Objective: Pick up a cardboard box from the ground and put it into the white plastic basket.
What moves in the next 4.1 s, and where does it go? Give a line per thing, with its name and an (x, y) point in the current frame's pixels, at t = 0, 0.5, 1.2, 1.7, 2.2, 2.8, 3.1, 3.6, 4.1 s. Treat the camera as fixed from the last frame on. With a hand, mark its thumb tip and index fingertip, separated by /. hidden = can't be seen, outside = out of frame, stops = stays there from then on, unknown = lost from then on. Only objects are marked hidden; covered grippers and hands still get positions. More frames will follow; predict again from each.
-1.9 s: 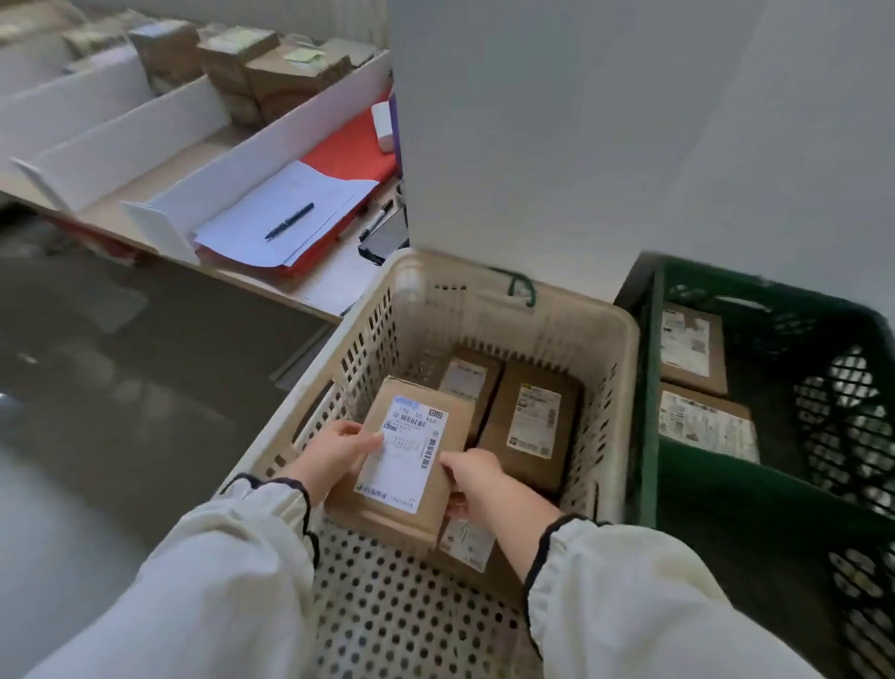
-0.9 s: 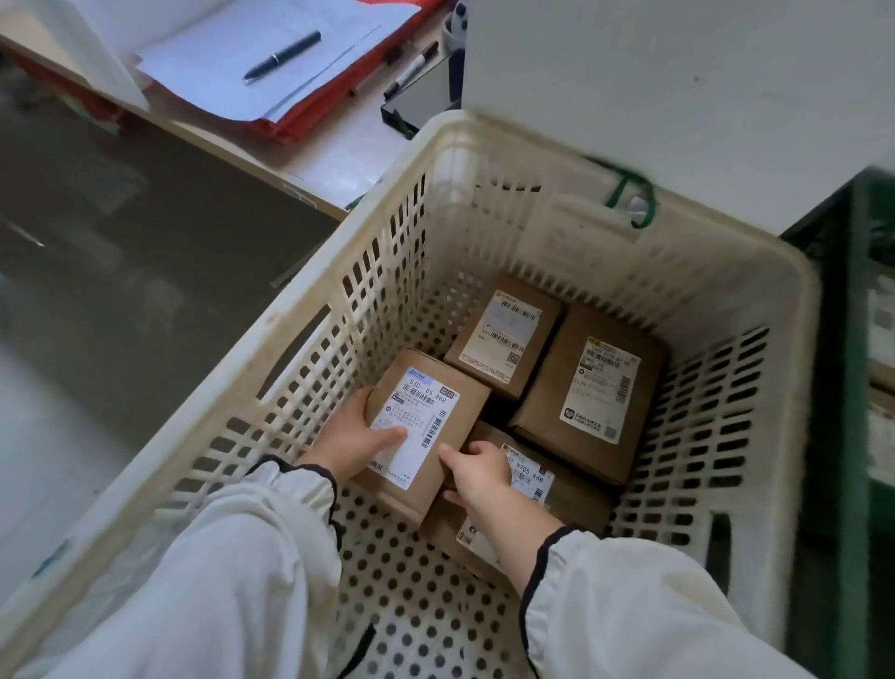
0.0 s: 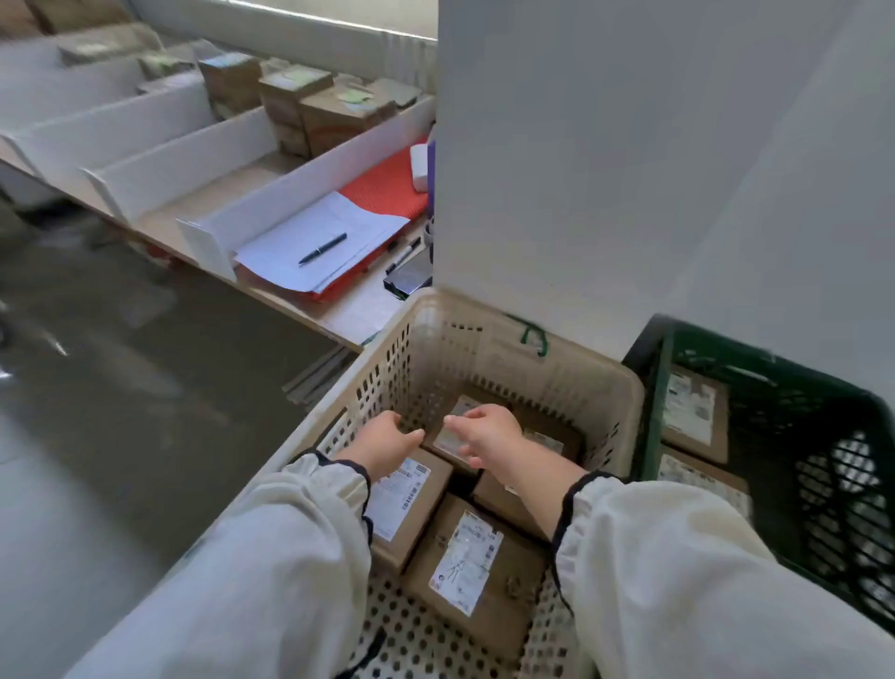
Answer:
left hand: (423, 430)/(396, 419) (370, 412)/(363, 423) outside unknown
right hand: (443, 416)/(460, 422) (435, 404)/(462, 374) outside unknown

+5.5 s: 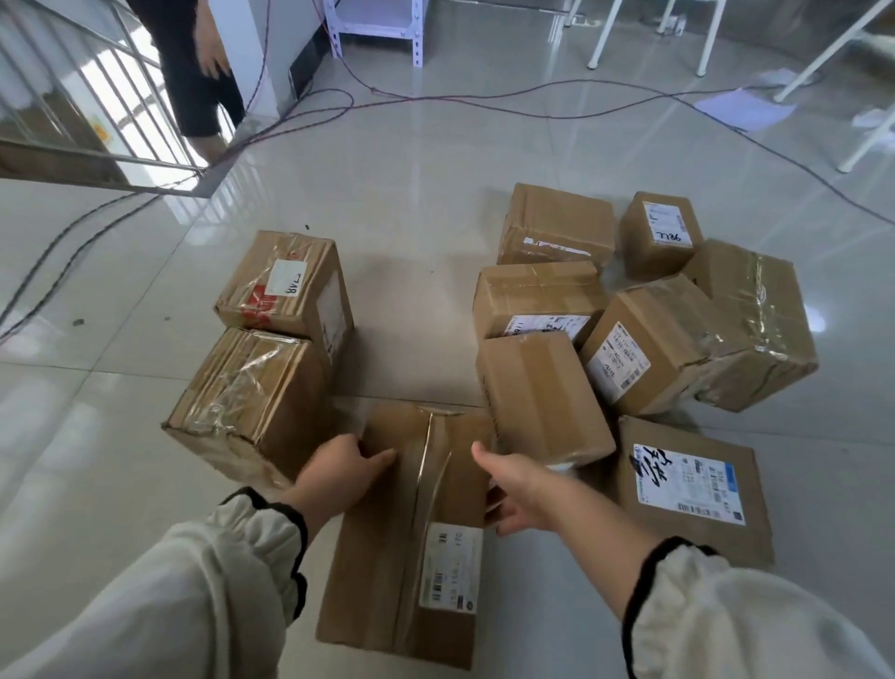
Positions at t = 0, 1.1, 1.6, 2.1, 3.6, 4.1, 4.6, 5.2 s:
long flat taped cardboard box: (413, 529) (419, 184) hidden hidden hidden hidden hidden hidden
left hand: (396, 447)/(368, 454) outside/(317, 74) unknown
right hand: (468, 447)/(469, 481) (605, 78)/(580, 201) unknown

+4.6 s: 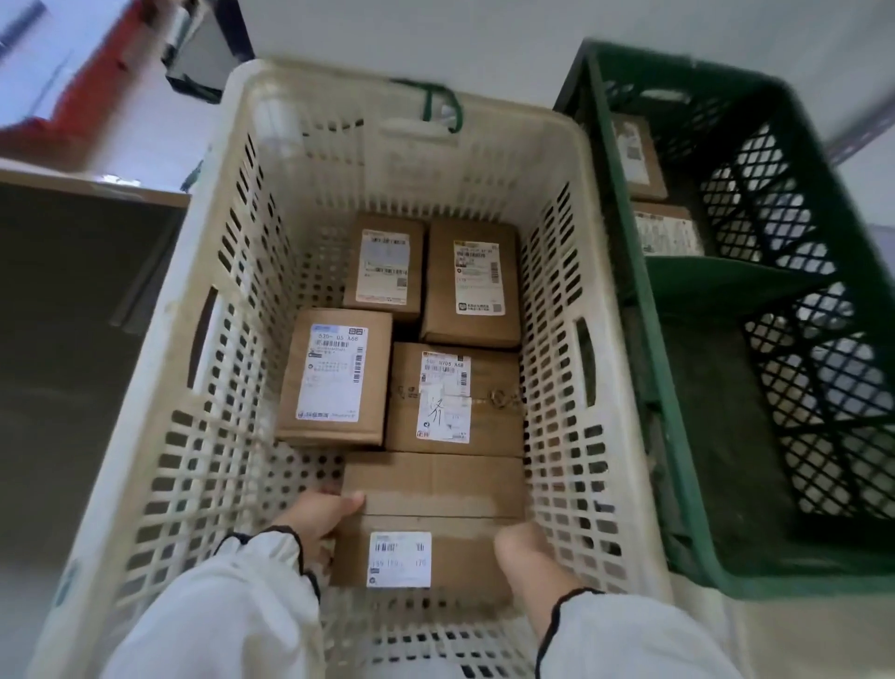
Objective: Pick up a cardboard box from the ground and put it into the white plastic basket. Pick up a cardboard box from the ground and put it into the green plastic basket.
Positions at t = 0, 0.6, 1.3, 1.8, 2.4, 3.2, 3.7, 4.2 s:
long flat taped cardboard box: (431, 525) (432, 532) (431, 642) hidden hidden hidden hidden hidden
left hand: (367, 499)/(357, 507) (364, 483)/(351, 494) outside unknown
right hand: (512, 527)/(518, 528) (501, 501)/(515, 500) (224, 207)/(282, 220) unknown

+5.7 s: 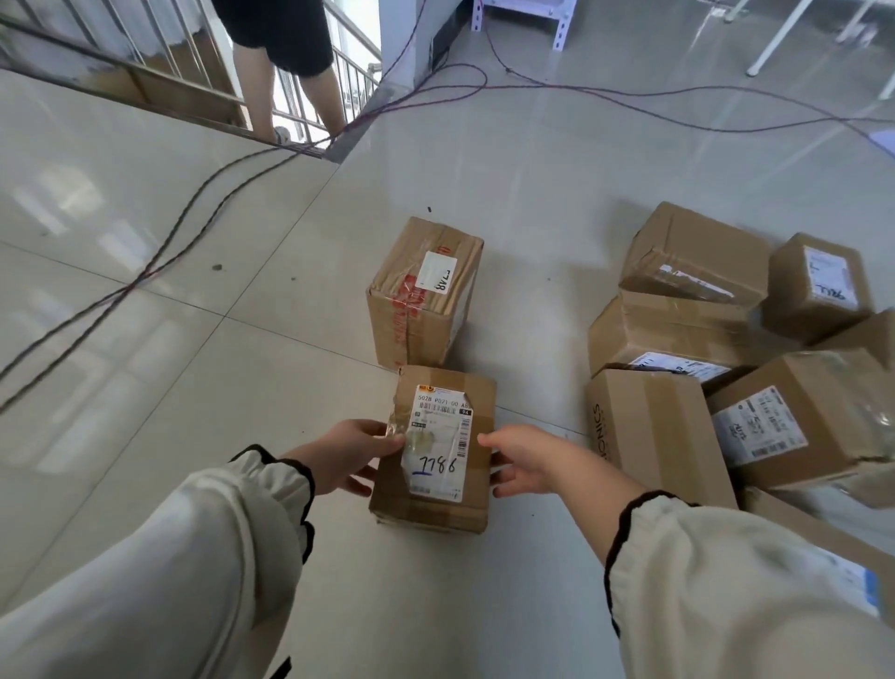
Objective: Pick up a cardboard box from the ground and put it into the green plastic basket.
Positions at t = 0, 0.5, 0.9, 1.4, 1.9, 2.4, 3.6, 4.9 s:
taped cardboard box marked 7786: (436, 448) (428, 397) hidden hidden hidden hidden hidden hidden
left hand: (408, 438)/(397, 438) (362, 392)/(368, 401) unknown
right hand: (477, 441)/(474, 450) (515, 400)/(507, 405) unknown

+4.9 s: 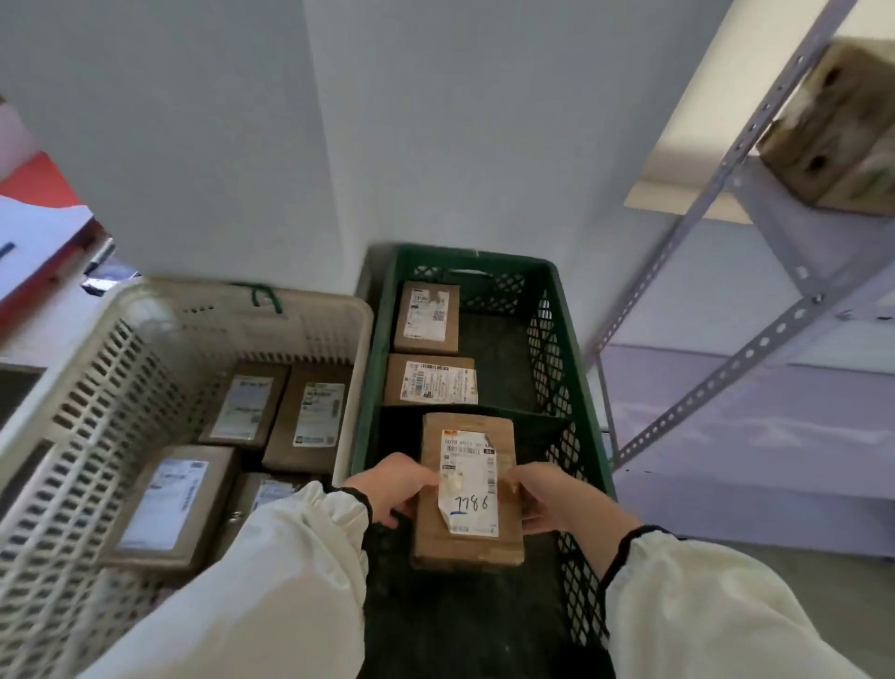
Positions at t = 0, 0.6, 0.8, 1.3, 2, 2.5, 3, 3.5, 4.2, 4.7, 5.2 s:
taped cardboard box marked 7786: (468, 490) (458, 491) (440, 492) (423, 490) (422, 507) stops
left hand: (450, 480)/(431, 478) (424, 483)/(409, 476) (405, 437)/(400, 437) (380, 420)/(380, 404) (45, 426)/(46, 413) unknown
right hand: (497, 479)/(502, 485) (484, 493)/(489, 488) (465, 490)/(472, 488) (445, 484)/(448, 494) (190, 350)/(221, 345) unknown

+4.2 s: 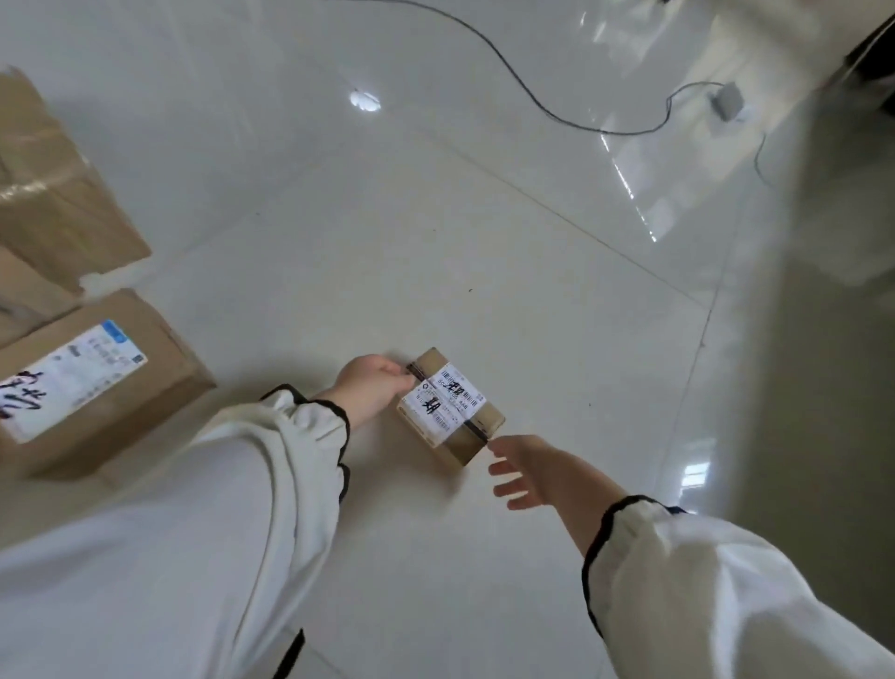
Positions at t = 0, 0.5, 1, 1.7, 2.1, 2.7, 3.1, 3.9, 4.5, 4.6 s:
small cardboard box with black tape and handwritten characters: (449, 407) (426, 400) (386, 404) (456, 312) hidden hidden hidden hidden hidden hidden
left hand: (412, 381)/(402, 373) (392, 378)/(383, 389) (343, 389)/(336, 404) outside/(395, 39) unknown
right hand: (486, 448)/(487, 461) (464, 412)/(454, 398) (419, 410)/(420, 393) (775, 206)/(668, 180) unknown

